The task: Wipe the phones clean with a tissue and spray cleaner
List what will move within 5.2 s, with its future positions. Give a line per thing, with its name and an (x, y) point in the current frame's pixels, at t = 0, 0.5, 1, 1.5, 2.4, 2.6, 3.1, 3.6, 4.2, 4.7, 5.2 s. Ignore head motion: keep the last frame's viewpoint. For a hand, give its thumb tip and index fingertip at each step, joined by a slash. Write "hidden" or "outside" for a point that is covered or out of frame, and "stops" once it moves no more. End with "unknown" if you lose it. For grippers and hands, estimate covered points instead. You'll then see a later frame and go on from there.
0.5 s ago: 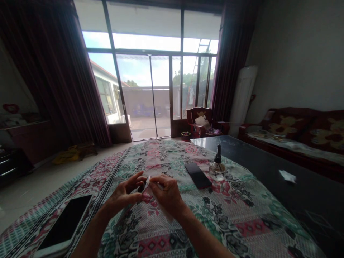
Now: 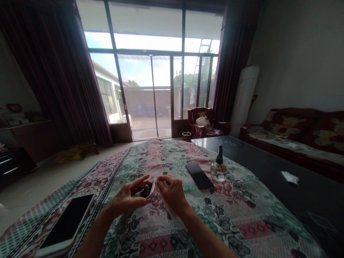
white smartphone: (141, 192) (138, 190) (139, 192) (138, 193) (140, 194) (138, 194) (138, 192) (143, 200) (139, 200) stops
white tissue: (168, 206) (161, 208) (164, 209) (162, 209) (163, 208) (163, 212) (162, 213) (171, 195) (178, 196) (179, 200) (180, 228)
left hand: (146, 200)/(150, 176) (143, 194)/(145, 172) (144, 198)/(147, 175) (144, 200)/(148, 177) (143, 204)/(149, 179) (142, 201)/(147, 178) (143, 198)/(146, 177) (150, 211)/(154, 185) (150, 210)/(156, 184) (150, 210)/(156, 183) (141, 213)/(146, 182)
right hand: (159, 181)/(155, 180) (151, 184)/(147, 184) (155, 183)/(152, 183) (156, 183)/(152, 185) (158, 183)/(154, 185) (155, 185)/(152, 188) (154, 185)/(150, 187) (169, 179)/(165, 178) (179, 182)/(181, 190) (178, 189)/(177, 191) (173, 200)/(169, 195)

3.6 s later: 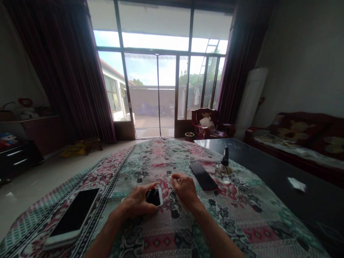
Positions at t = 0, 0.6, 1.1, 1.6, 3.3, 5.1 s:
white smartphone: (147, 197) (143, 197) (143, 198) (144, 198) (163, 183) (201, 173)
white tissue: (175, 193) (182, 195) (183, 199) (183, 225) stops
left hand: (154, 208)/(159, 183) (154, 207)/(160, 182) (154, 207)/(160, 181) (145, 210)/(150, 180) (161, 186)/(160, 181) (198, 176)/(198, 168)
right hand: (173, 178)/(170, 177) (183, 182)/(185, 190) (182, 189)/(181, 190) (177, 200)/(173, 193) (164, 196)/(166, 180) (201, 184)/(204, 174)

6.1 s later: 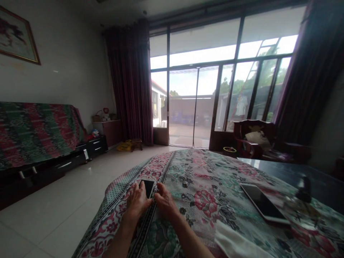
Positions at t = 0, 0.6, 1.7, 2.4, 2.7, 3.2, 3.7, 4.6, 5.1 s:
white tissue: (239, 244) (239, 244) (226, 242) (238, 221) (247, 226) (227, 221) (202, 219) (209, 217) (215, 221)
white smartphone: (143, 193) (146, 195) (207, 215) (218, 219) (222, 226) (218, 225) (222, 226) (217, 227) (216, 224)
left hand: (151, 198)/(142, 181) (155, 196)/(151, 180) (202, 212)/(199, 197) (215, 238)/(213, 205) (201, 242)/(202, 205) (201, 241)/(202, 211) (201, 239)/(202, 210) (201, 242)/(199, 212) (199, 240)/(199, 212)
right hand: (157, 195)/(153, 183) (160, 193)/(159, 183) outside/(223, 241) (239, 220)/(233, 217) (244, 217)/(238, 212) (232, 223)/(223, 219) (204, 224)/(196, 215) (215, 222)/(207, 213) (221, 228)/(213, 222)

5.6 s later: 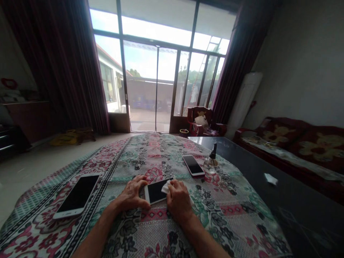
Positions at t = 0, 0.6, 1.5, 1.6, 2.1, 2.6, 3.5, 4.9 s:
white tissue: (166, 188) (158, 196) (150, 202) (153, 199) (169, 182) (150, 194) (161, 185) (147, 187)
left hand: (147, 207)/(149, 186) (146, 205)/(148, 186) (143, 203)/(148, 184) (145, 205)/(148, 185) (147, 206)/(149, 185) (145, 206)/(149, 185) (144, 205)/(149, 185) (142, 192)/(148, 187)
right hand: (170, 191)/(166, 188) (162, 201)/(157, 197) (153, 204)/(148, 202) (157, 203)/(152, 201) (173, 185)/(170, 185) (153, 201)/(150, 195) (165, 189)/(161, 187) (150, 188)/(146, 186)

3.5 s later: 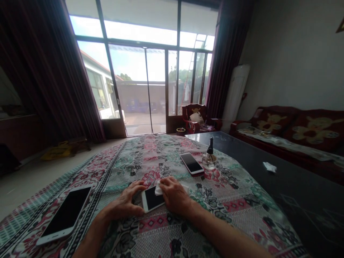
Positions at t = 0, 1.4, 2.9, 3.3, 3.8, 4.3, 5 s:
white tissue: (159, 189) (144, 194) (156, 188) (168, 184) (148, 200) (173, 186) (167, 196)
left hand: (142, 214)/(146, 190) (139, 200)/(145, 193) (141, 192)/(145, 194) stops
right hand: (164, 193)/(159, 191) (148, 194)/(143, 192) (161, 191)/(156, 189) (173, 186)/(169, 184) (150, 200)/(149, 202) (177, 185)/(175, 186) (169, 196)/(167, 193)

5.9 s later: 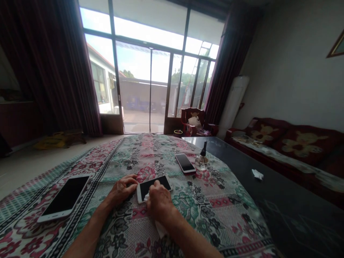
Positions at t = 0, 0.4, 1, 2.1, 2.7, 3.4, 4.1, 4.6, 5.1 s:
white tissue: (158, 222) (177, 205) (164, 214) (168, 188) (163, 179) (165, 177) (162, 177) (143, 181) (172, 182)
left hand: (137, 184)/(139, 186) (137, 184)/(138, 186) (137, 185)/(138, 185) (139, 188)/(140, 186) (137, 192)/(141, 186) (139, 189)/(142, 181) (140, 196)/(143, 177) (139, 197)/(142, 179) (139, 197)/(141, 179)
right hand: (151, 198)/(150, 194) (172, 186)/(171, 184) (155, 195)/(153, 198) (170, 189)/(169, 193) (165, 178)/(165, 183) (168, 175)/(166, 178) (164, 176)/(163, 181) (144, 180)/(144, 182) (165, 176)/(160, 177)

